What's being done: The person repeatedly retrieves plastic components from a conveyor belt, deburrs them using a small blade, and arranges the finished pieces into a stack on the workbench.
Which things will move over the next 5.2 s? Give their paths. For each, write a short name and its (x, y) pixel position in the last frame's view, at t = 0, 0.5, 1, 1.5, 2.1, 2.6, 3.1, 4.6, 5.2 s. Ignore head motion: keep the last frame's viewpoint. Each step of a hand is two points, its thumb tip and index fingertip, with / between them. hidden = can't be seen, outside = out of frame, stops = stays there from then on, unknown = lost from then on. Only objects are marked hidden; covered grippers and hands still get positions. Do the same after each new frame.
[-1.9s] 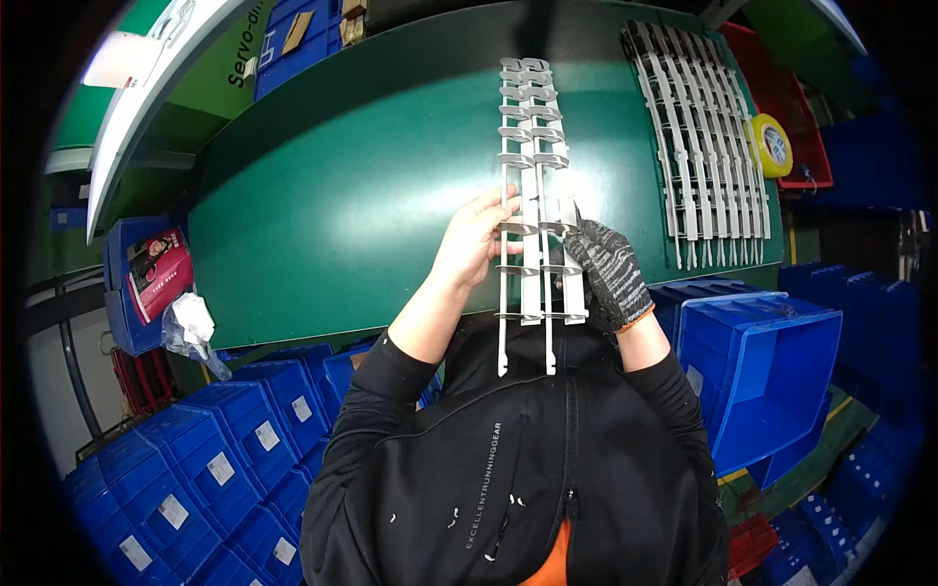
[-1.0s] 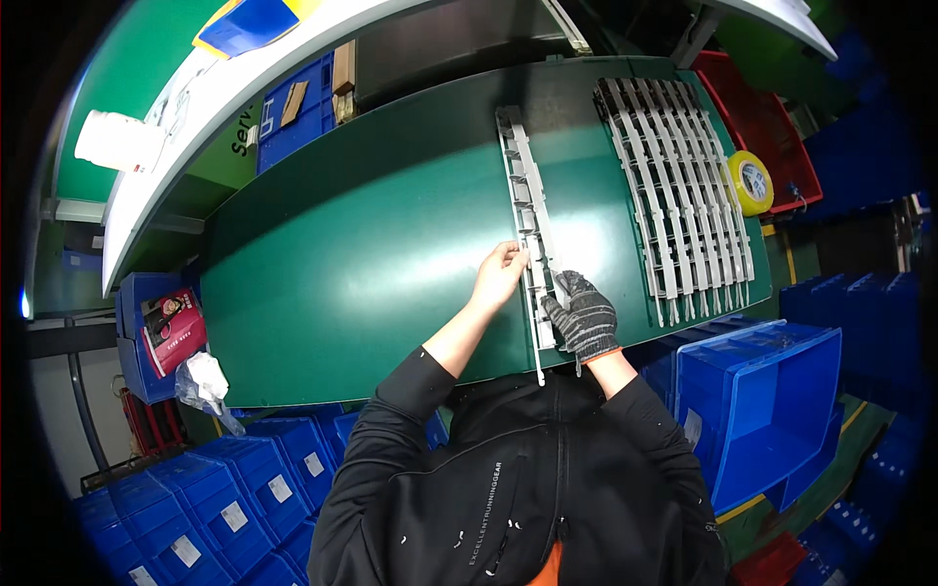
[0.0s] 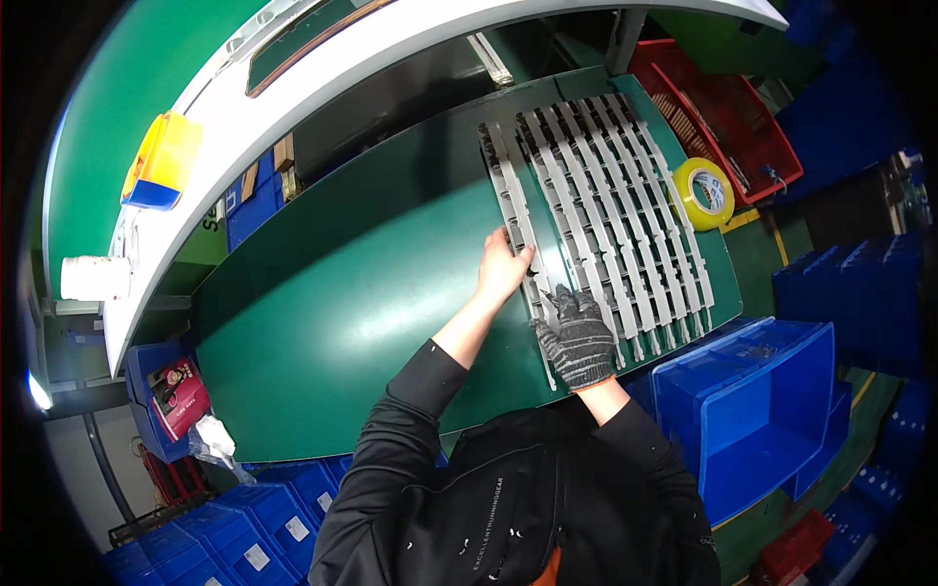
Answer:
long gray ribbed plastic component: (522, 246) (544, 242) stops
long gray ribbed plastic component: (529, 243) (554, 239) stops
left hand: (529, 249)/(503, 228) (532, 232)/(510, 220) (339, 238)/(345, 241) (291, 280)/(298, 277) (296, 237)/(303, 235) (594, 461)/(613, 435) (602, 465)/(603, 452) (416, 351)/(396, 323) (326, 171)/(309, 163)
right hand: (542, 322)/(564, 289) (537, 337)/(539, 316) (372, 458)/(361, 415) (349, 490)/(335, 468) (374, 487)/(363, 475) (607, 184)/(601, 196) (664, 192)/(657, 197) (545, 375)/(545, 384) (546, 384)/(541, 393)

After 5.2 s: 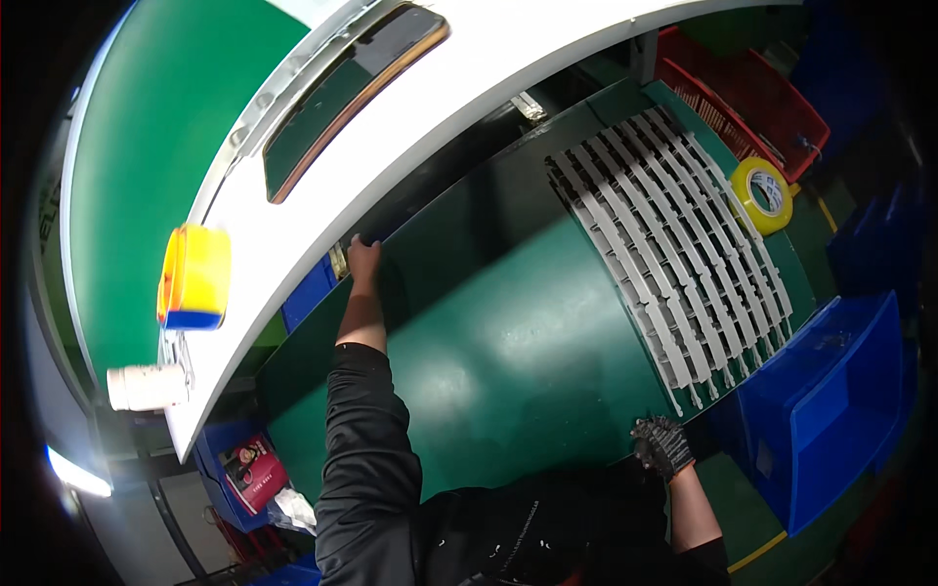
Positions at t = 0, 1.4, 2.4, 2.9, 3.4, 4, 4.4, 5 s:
long gray ribbed plastic component: hidden (437, 183) (466, 367) (483, 460) (466, 463) (474, 474) stops
long gray ribbed plastic component: hidden (478, 188) (413, 433) stops
small deburring blade: hidden hidden (567, 402) (497, 362) (508, 404) (491, 448) (501, 441) (513, 426)
left hand: (375, 240)/(355, 233) (450, 256)/(448, 245) (465, 387)/(463, 384) (484, 510)/(480, 506) (465, 477)/(478, 455) (470, 490)/(491, 462) stops
right hand: (640, 425)/(636, 434) (634, 417)/(627, 429) (572, 422)/(571, 425) (483, 390)/(486, 389) (518, 418)/(516, 420) (507, 460)/(510, 452) (518, 449)/(521, 442) (530, 438)/(528, 433)

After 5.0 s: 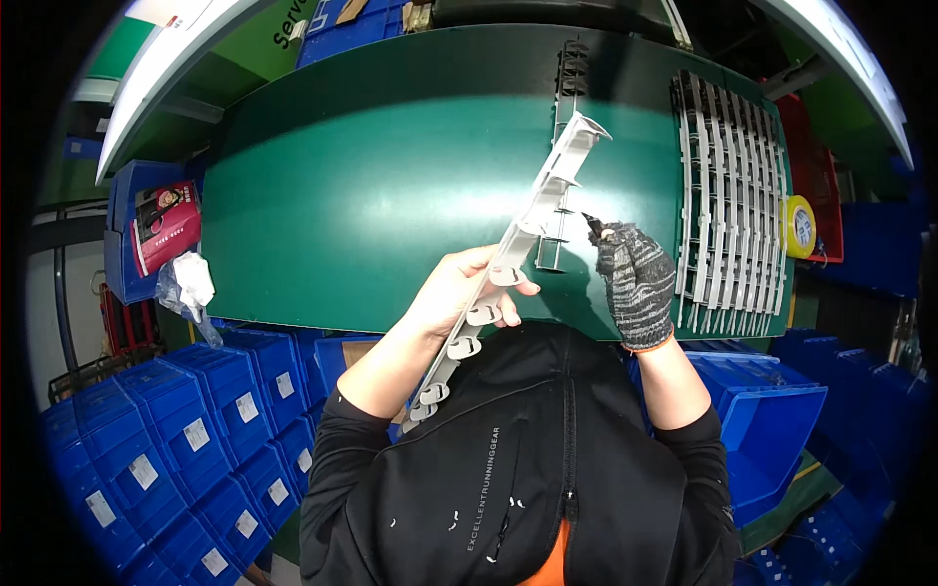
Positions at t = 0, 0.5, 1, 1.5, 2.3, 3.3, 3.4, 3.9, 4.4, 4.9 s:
long gray ribbed plastic component: (507, 261) (510, 261) (507, 259) (513, 258) (563, 214) (587, 242) (587, 242) (560, 226) (553, 216) (577, 205)
small deburring blade: (592, 223) (579, 237) (582, 242) (569, 243) (663, 190) (607, 226) (600, 229) (631, 227) (564, 239) (599, 205)
left hand: (504, 270)/(523, 254) (505, 270)/(525, 258) (505, 261)/(524, 254) (496, 260)/(534, 261) (502, 262)/(526, 236) (526, 283)/(555, 257) (527, 278)/(554, 253) (529, 271)/(529, 270) (537, 269)/(532, 260) (552, 267)/(545, 247)
right hand: (606, 243)/(600, 239) (591, 239)/(596, 228) (591, 258)/(596, 249) (581, 258)/(584, 249) (665, 191)/(639, 204) (617, 235)/(607, 229) (604, 242)/(600, 232) (625, 237)/(630, 225) (581, 251)/(582, 245) (576, 229)/(579, 218)

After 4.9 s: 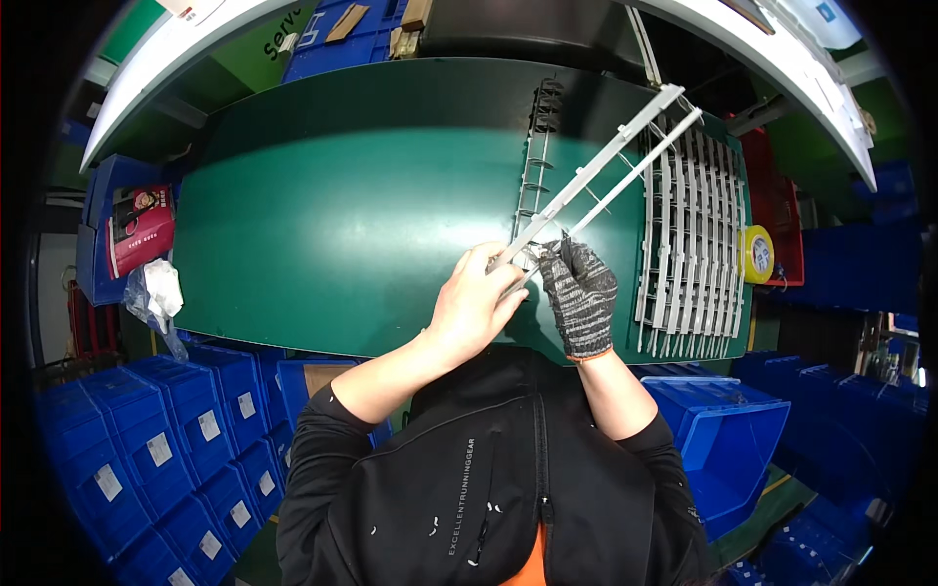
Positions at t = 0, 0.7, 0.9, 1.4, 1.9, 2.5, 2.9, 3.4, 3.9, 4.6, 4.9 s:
long gray ribbed plastic component: (545, 239) (581, 224) (583, 222) (590, 222) (578, 215) (583, 222) (571, 215) (551, 199) (544, 234) (557, 261) (527, 245)
small deburring blade: (566, 239) hidden hidden hidden hidden hidden (594, 213) (521, 259) (581, 243) (565, 252) (510, 307)
left hand: (519, 296)/(514, 277) (563, 232)/(576, 217) (567, 234)/(579, 221) (441, 192)/(443, 191) (561, 238)/(567, 222) (475, 190)/(480, 182) (474, 276)/(484, 287) (485, 254)/(495, 273) (478, 266)/(480, 285) (494, 293)/(508, 286) (456, 270)/(487, 276)
right hand: (544, 261)/(546, 250) (539, 274)/(543, 264) (535, 277)/(539, 263) (556, 262)/(557, 272) (538, 273)/(540, 272) (545, 275)/(546, 276) (601, 214)/(596, 208) (528, 276)/(523, 268) (571, 263)/(561, 266) (567, 270)/(557, 272) (523, 315)/(523, 305)

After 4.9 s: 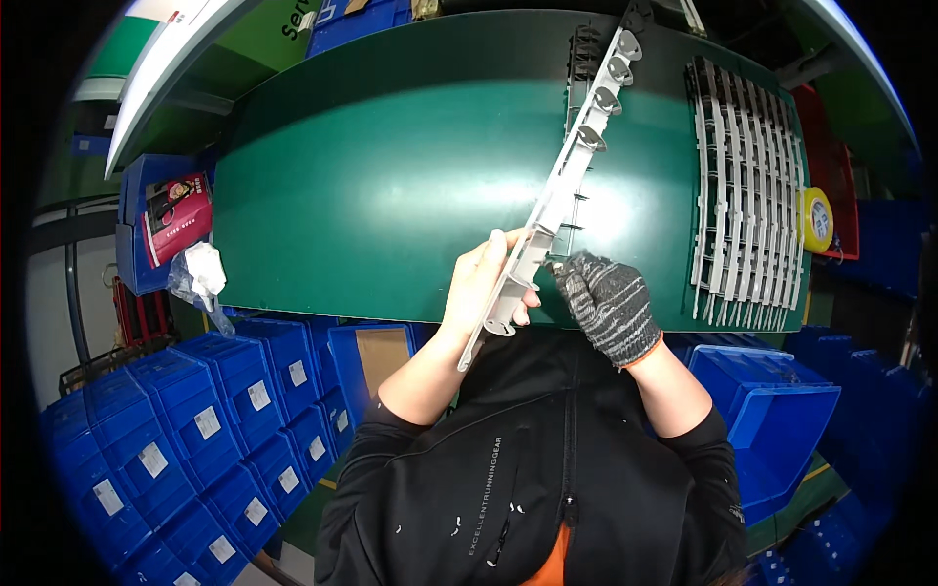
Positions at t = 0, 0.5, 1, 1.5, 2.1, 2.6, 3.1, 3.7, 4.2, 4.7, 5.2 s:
long gray ribbed plastic component: (560, 193) (483, 186) (496, 180) stops
long gray ribbed plastic component: (572, 125) (576, 140) (589, 175) (429, 223) (487, 333) (491, 333) (502, 325) (510, 326) (525, 327) (456, 268) (397, 256)
small deburring blade: (554, 267) (560, 193) (573, 226) (528, 340) (556, 272) (556, 273) (565, 266) (559, 276) (608, 254) (612, 232) (614, 216)
left hand: (493, 227)/(529, 233) (451, 234)/(472, 231) (448, 222)/(452, 211) (300, 99)/(329, 98) (538, 239)/(543, 242) (546, 244)/(549, 255) (542, 240)/(548, 253) (550, 245)/(555, 256) (554, 246)/(560, 259) (490, 224)/(491, 222) (197, 278)/(233, 307)
right hand: (568, 276)/(568, 265) (554, 211)/(577, 194) (580, 241)/(590, 224) (551, 341)/(545, 321) (564, 296)/(567, 284) (562, 295)/(566, 287) (569, 289)/(570, 277) (561, 300)/(561, 277) (598, 282)/(588, 282) (617, 255)/(611, 254) (575, 226)/(557, 228)

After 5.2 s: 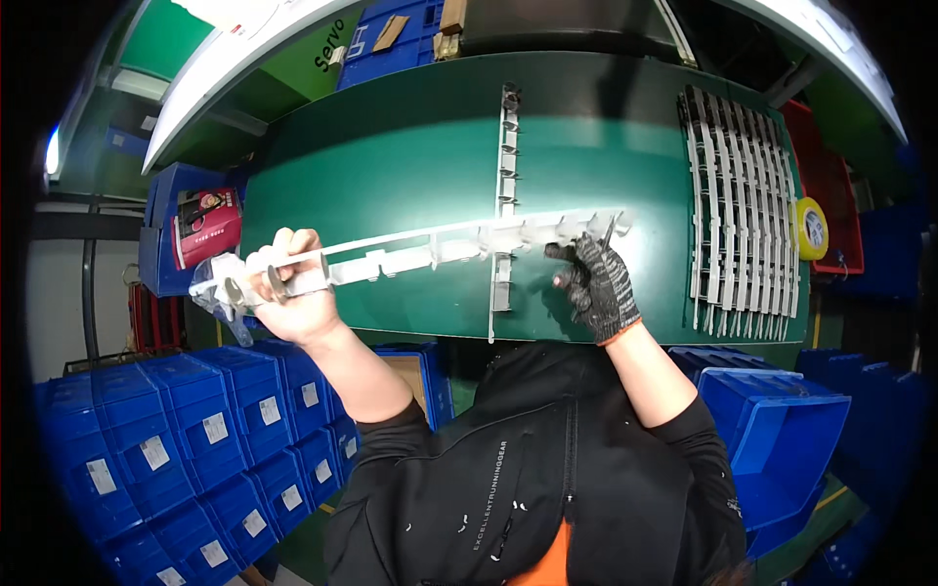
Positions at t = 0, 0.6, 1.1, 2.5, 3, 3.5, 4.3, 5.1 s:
long gray ribbed plastic component: (418, 252) (528, 277) (523, 261) (517, 252) (549, 251) (573, 265) (582, 198) (592, 190)
small deburring blade: (610, 230) (615, 196) (555, 271) (583, 247) (581, 255) (650, 224) (563, 272) (568, 265)
left hand: (235, 262)/(265, 292) (532, 231)/(562, 268) (522, 228)/(545, 238) (521, 227)/(520, 260) (550, 250)/(530, 267) (558, 259)/(559, 269) (512, 249)/(505, 290) (545, 261)/(547, 278)
right hand: (574, 240)/(559, 243) (573, 213)/(569, 208) (566, 282)/(578, 280) (602, 258)/(591, 265) (592, 275)/(579, 279) (629, 237)/(620, 236) (581, 286)/(576, 281) (577, 279)/(579, 279)

